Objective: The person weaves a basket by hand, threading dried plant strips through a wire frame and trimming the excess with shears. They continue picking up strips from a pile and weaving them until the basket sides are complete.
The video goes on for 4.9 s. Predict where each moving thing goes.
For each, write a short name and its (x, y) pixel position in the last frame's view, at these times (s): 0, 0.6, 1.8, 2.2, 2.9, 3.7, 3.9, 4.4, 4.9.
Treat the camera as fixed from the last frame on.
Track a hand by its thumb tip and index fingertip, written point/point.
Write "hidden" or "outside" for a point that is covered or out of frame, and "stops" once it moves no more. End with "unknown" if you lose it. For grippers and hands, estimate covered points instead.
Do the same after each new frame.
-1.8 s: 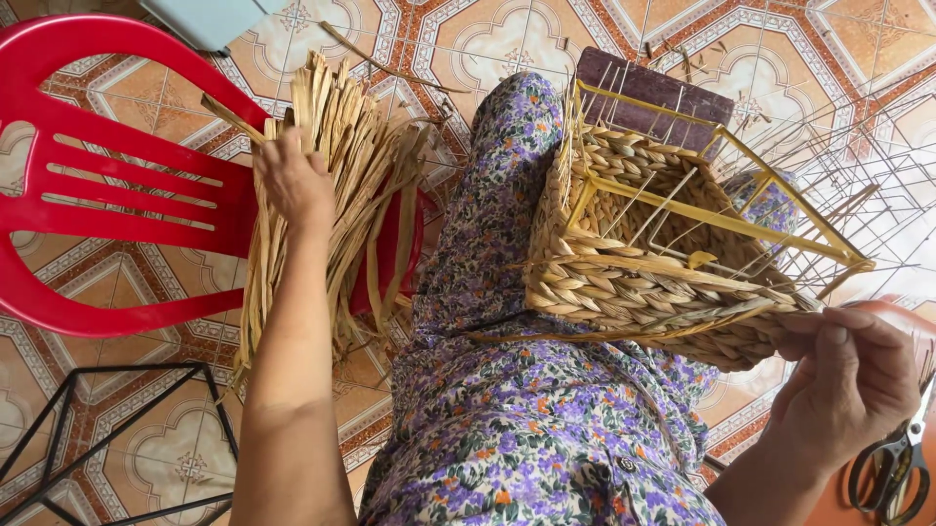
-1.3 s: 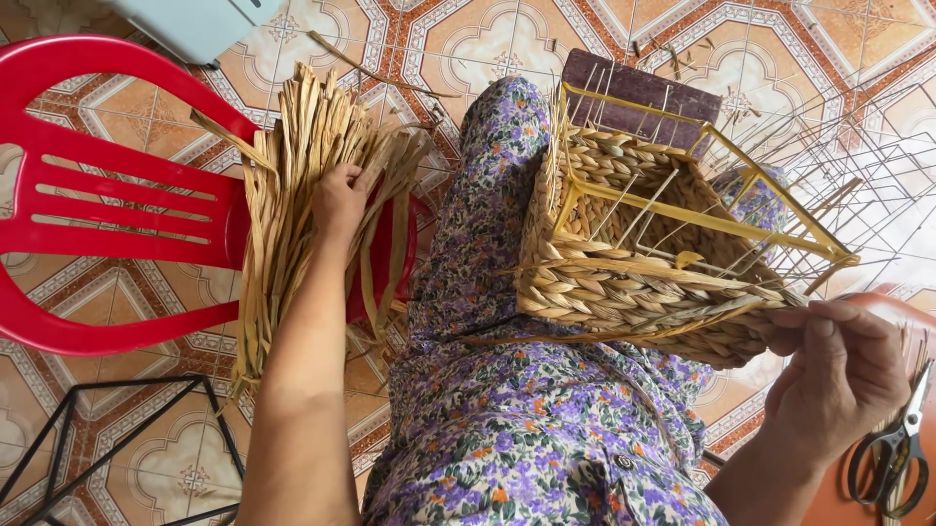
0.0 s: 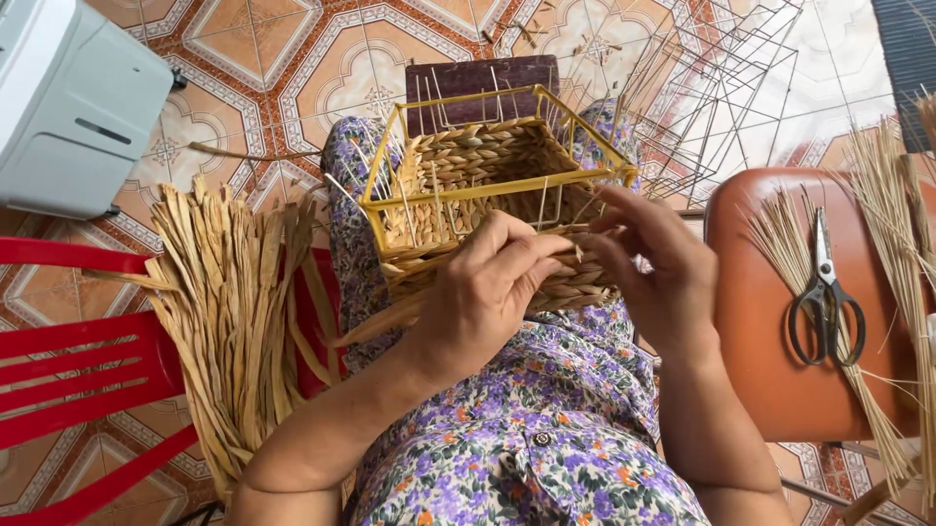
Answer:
long dried plant strip: (392, 317) (390, 308) (379, 275) (495, 357) (347, 301) (402, 258) (390, 219) (379, 237) (372, 332)
left hand: (563, 269)/(563, 244) (569, 240)/(558, 230) (516, 227)/(535, 225) (548, 275)/(543, 263) (540, 310)/(517, 263) (496, 327)/(451, 311) (508, 281)/(488, 237) (530, 290)/(520, 271) (517, 261)/(507, 222)
right hand: (599, 229)/(603, 198) (588, 272)/(596, 263) (562, 231)/(570, 218) (550, 228)/(550, 216) (557, 220)/(563, 215) (531, 238)/(530, 222) (537, 231)/(533, 211) (544, 242)/(536, 224) (566, 253)/(531, 221)

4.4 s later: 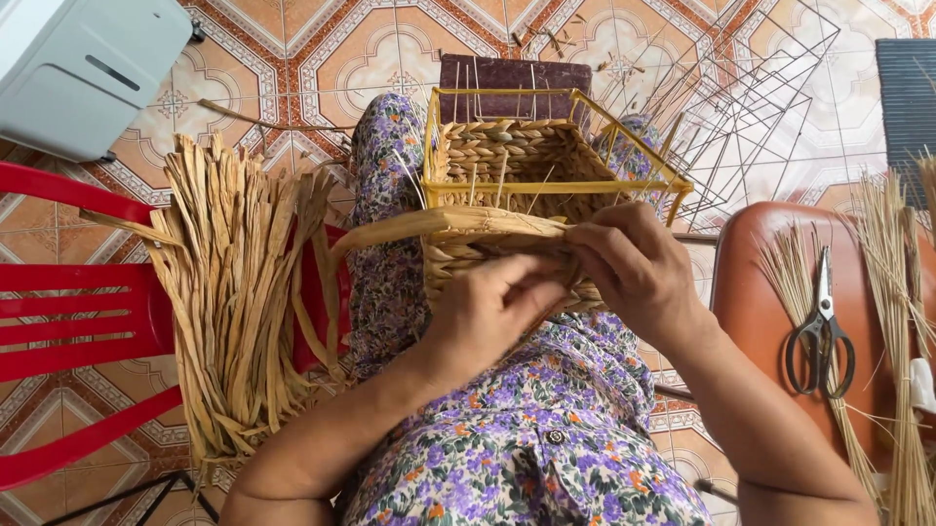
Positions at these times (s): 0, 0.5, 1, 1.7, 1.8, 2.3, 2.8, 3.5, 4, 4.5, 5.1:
woven basket with yellow wire frame: (538, 197) (539, 193) (556, 204) (560, 211) (560, 211) (554, 209) stops
long dried plant strip: (417, 224) (407, 317) (484, 401) (493, 385) (496, 384) (524, 362) (533, 356) hidden hidden hidden hidden
left hand: (561, 295)/(552, 275) (559, 264)/(555, 224) (569, 275)/(581, 248) (571, 292)/(584, 262) (573, 287)/(583, 258) (586, 301)/(584, 270) (584, 320)/(581, 298) (557, 287)/(570, 265) (561, 280)/(562, 243) (522, 267)/(532, 244) (529, 274)/(540, 259)
right hand: (579, 249)/(577, 231) (598, 263)/(570, 227) (652, 69)/(633, 82) (587, 260)/(551, 247) (593, 248)/(556, 245) (575, 251)/(541, 247) (580, 172)/(561, 185) (579, 226)/(542, 210) (570, 247)/(556, 245) (564, 186)/(545, 187) (555, 203)/(549, 208)

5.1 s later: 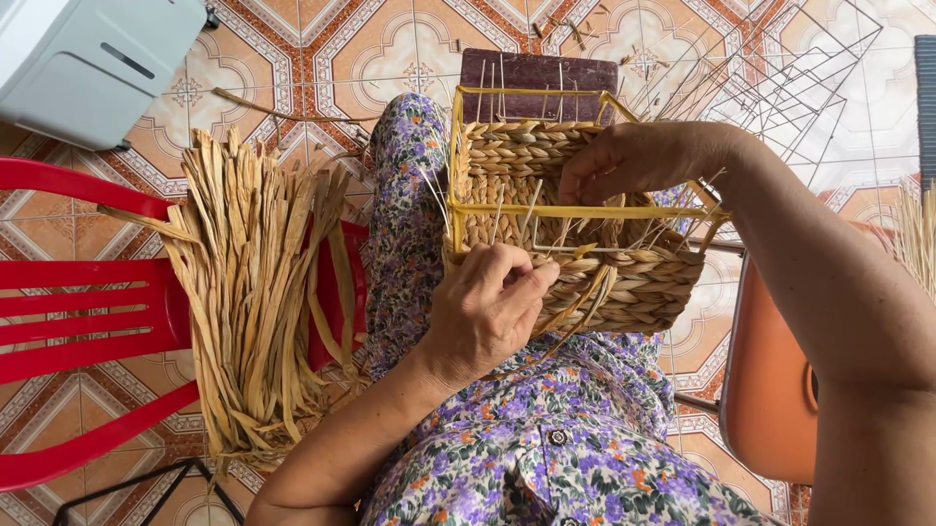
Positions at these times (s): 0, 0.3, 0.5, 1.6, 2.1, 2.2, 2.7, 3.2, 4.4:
long dried plant strip: hidden hidden hidden (474, 381) (551, 298) (574, 273) (629, 215) (661, 188) (346, 254)
left hand: (543, 280)/(556, 266) (546, 280)/(555, 266) (544, 279)/(553, 265) (370, 460)/(368, 457) unknown
right hand: (572, 207)/(565, 210) (586, 232)/(557, 226) (590, 226)/(565, 225) (572, 239)/(545, 232) (626, 108)/(615, 96) (628, 173)/(616, 154) (707, 138)/(674, 165) (613, 263)/(590, 225) (596, 219)/(605, 213)

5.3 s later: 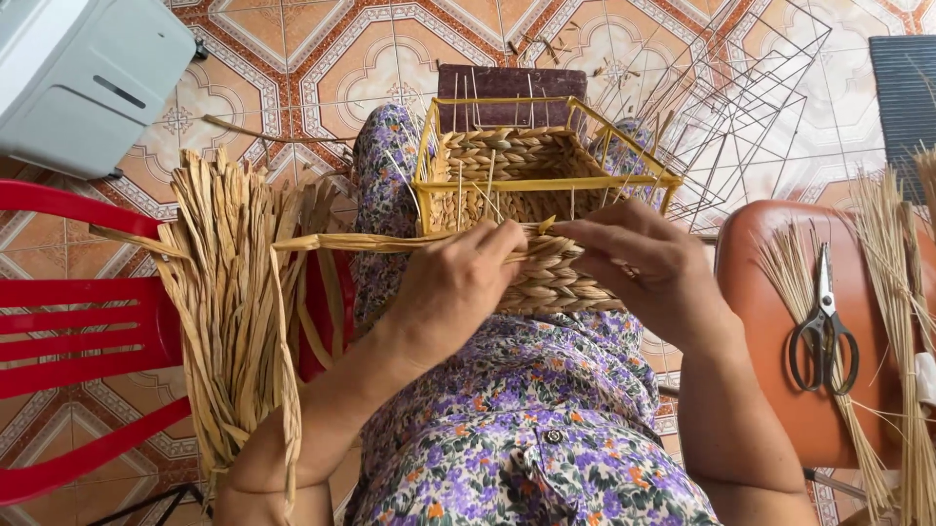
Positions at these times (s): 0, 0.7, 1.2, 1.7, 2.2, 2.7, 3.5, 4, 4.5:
long dried plant strip: (329, 243) (328, 242) (353, 281) (395, 292) (355, 280) (317, 321) (246, 349) (412, 163) (376, 210)
left hand: (517, 258)/(510, 248) (528, 331)/(509, 304) (495, 270)/(484, 248) (505, 234)/(504, 201) (518, 260)/(524, 246) (473, 247)/(458, 229) (444, 277)/(446, 256) (477, 242)/(471, 240) (486, 271)/(478, 247)
right hand: (581, 257)/(570, 222) (543, 229)/(548, 217) (554, 222)/(561, 210) (550, 224)/(557, 212) (528, 219)/(527, 206) (522, 233)/(524, 224) (504, 268)/(496, 242) (505, 239)/(508, 225) (495, 232)/(487, 216)

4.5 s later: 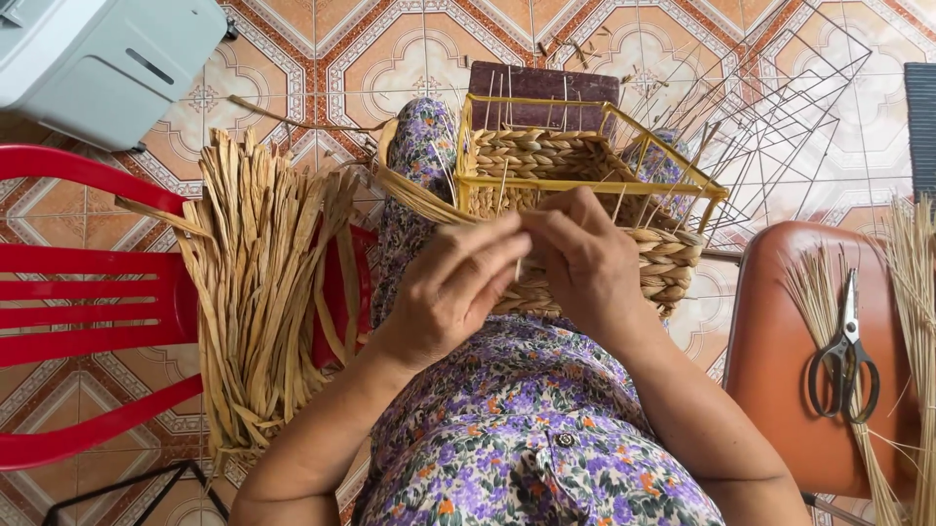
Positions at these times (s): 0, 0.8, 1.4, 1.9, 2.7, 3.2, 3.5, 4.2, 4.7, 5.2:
long dried plant strip: (417, 197) (412, 218) (390, 180) (461, 237) (470, 270) (387, 222) (439, 173) (453, 141) (485, 199) (423, 201)
left hand: (523, 269)/(518, 243) (493, 276)/(461, 262) (435, 223)/(462, 236) (497, 281)/(494, 278) (459, 283)/(425, 250) (431, 289)/(414, 261) (475, 261)/(459, 238) (474, 213)/(488, 189) (425, 193)/(438, 192) (382, 173)/(396, 171)
right hand: (531, 230)/(526, 213) (564, 254)/(565, 241) (510, 242)/(513, 226) (511, 237)/(513, 220) (527, 232)/(536, 212) (480, 251)/(479, 231) (495, 231)/(495, 214) (509, 265)/(494, 219) (724, 286)/(715, 260) (866, 331)/(868, 315)

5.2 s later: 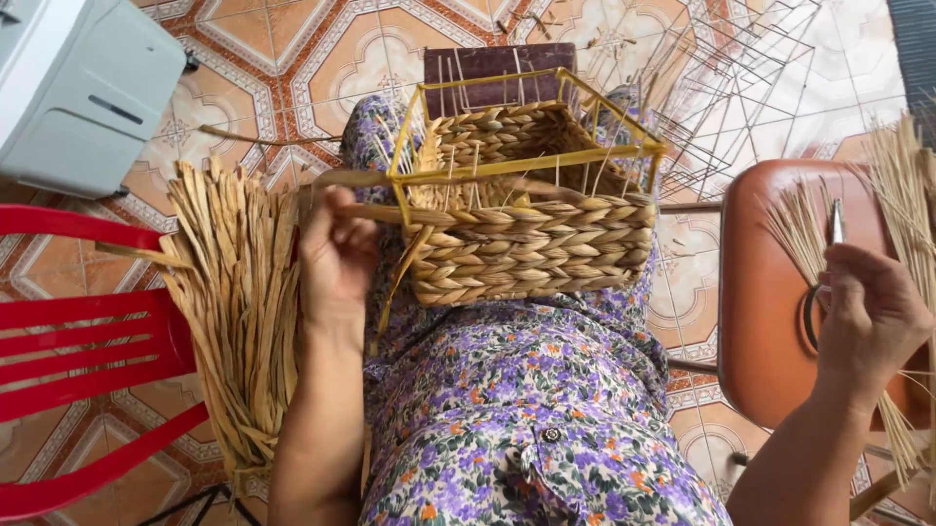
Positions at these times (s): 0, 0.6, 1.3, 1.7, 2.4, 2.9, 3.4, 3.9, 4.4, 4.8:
woven basket with yellow wire frame: (524, 197) (523, 208) (523, 208) (523, 208) (505, 200) stops
black-handled shears: (831, 270) (838, 283) (867, 294) (829, 293) (600, 280) (588, 279) (601, 271) (580, 256) (602, 244) (562, 241)
long dried plant strip: (373, 213) (353, 225) stops
left hand: (323, 194)/(339, 189) (194, 225)/(261, 226) (144, 288)/(174, 291) (299, 310)/(213, 311) (495, 258)/(486, 252) (499, 261)/(489, 256) (400, 214)/(390, 200) (503, 202)/(492, 174) (480, 168)/(456, 134) (489, 168)/(473, 168)
right hand: (844, 268)/(844, 251) (815, 322)/(844, 312) (842, 319)/(889, 296) (781, 305)/(841, 273) (621, 308)/(605, 261) (614, 308)/(596, 259) (613, 315)/(608, 248) (599, 296)/(589, 227) (604, 299)/(602, 220) (589, 285)/(569, 217)

